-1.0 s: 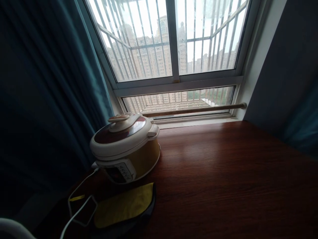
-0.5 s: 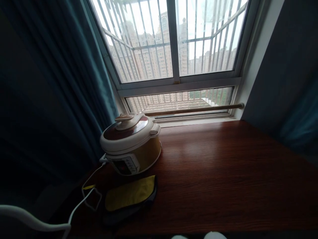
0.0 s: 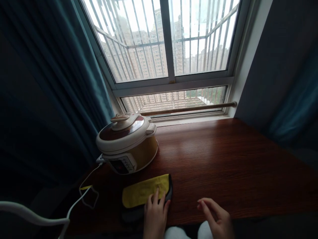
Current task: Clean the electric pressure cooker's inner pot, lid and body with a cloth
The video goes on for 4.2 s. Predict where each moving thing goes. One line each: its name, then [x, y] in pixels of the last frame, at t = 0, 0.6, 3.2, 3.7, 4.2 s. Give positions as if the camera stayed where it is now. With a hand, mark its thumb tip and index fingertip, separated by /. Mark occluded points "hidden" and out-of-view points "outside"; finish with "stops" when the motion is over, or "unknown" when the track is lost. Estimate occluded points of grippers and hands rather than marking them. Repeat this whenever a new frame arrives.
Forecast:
yellow and gray cloth: [147, 195] [181, 190] hidden [214, 128] [218, 114]
round pressure cooker lid: [124, 132] [124, 132] hidden [183, 126] [183, 126]
gold and white pressure cooker body: [131, 155] [131, 155] hidden [184, 154] [184, 153]
left hand: [168, 201]/[167, 191] [172, 211]/[170, 196] [152, 190]/[140, 178] [152, 150]/[147, 143] [161, 124]/[162, 127]
right hand: [203, 203]/[197, 202] [183, 204]/[178, 188] unknown

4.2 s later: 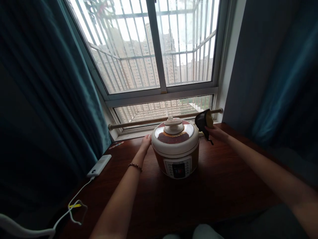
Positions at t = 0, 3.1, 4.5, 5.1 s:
yellow and gray cloth: [204, 123] [204, 129] [209, 137] [215, 147]
left hand: [154, 134]/[155, 136] [185, 123]/[178, 122] [184, 126]/[181, 122] [180, 123]/[179, 120]
right hand: [204, 130]/[201, 128] [203, 127]/[202, 127] [210, 132]/[206, 131] [213, 142]/[207, 141]

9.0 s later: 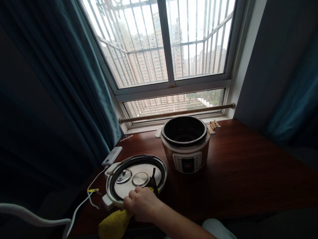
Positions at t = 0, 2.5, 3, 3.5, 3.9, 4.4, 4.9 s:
yellow and gray cloth: [122, 218] [241, 197] [222, 152] [210, 122] [211, 122] [210, 120] [209, 118]
round pressure cooker lid: [136, 180] [130, 183] stops
gold and white pressure cooker body: [186, 154] [186, 154] [186, 154] [186, 154] [186, 154] [185, 149] [186, 148]
right hand: [133, 212]/[130, 204] [260, 199]/[247, 188] unknown

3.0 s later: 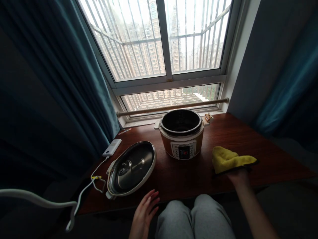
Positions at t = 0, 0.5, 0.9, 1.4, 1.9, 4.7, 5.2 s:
yellow and gray cloth: [214, 140] [204, 114] [205, 114] [204, 112] [204, 111] [195, 97] [213, 76]
gold and white pressure cooker body: [182, 144] [182, 144] [182, 143] [182, 138] [182, 137] [197, 151] [197, 151]
black-lined inner pot: [181, 121] [181, 121] [181, 121] [181, 121] [181, 121] [181, 111] [185, 96]
left hand: [149, 197]/[152, 190] [158, 117]/[156, 118] [158, 120]/[156, 119] [159, 118]/[159, 118] [160, 117]/[161, 118] [162, 105]/[159, 105] unknown

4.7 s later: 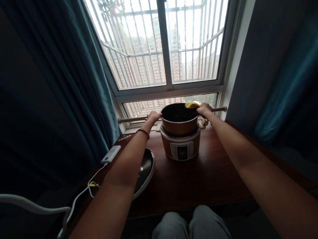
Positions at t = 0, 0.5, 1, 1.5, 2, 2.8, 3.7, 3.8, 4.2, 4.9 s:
yellow and gray cloth: [194, 106] [209, 89] [226, 157] [215, 171] [200, 157] [183, 141] [212, 129] [223, 139] [229, 170] [223, 160]
gold and white pressure cooker body: [181, 146] [181, 146] [181, 146] [181, 146] [181, 146] [180, 135] stops
black-lined inner pot: [180, 119] [183, 106] [196, 179] [194, 193] [191, 189] [191, 188] [191, 188] [191, 190] [192, 188] [191, 176]
right hand: [197, 110]/[200, 108] [207, 91]/[214, 89] [228, 167]/[227, 160] [216, 179]/[217, 174] unknown

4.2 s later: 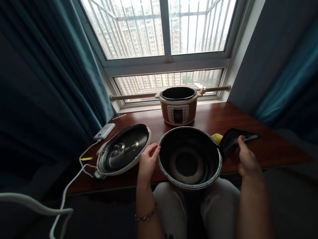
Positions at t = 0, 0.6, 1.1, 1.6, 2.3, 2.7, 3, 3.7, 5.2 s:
yellow and gray cloth: [232, 140] [225, 131] [210, 147] [184, 161] [205, 134] [178, 129] [189, 127] [199, 161] [191, 147]
black-lined inner pot: [189, 157] [189, 148] [185, 147] [186, 147] stops
left hand: [161, 146]/[161, 143] [165, 143]/[163, 136] [166, 144]/[157, 137] unknown
right hand: [237, 137]/[227, 140] [229, 127]/[221, 126] [206, 151]/[206, 155] [183, 171]/[186, 173] [207, 133]/[203, 133] [180, 127]/[177, 128] [194, 130]/[190, 128] [190, 162]/[197, 164] [191, 160]/[192, 158]

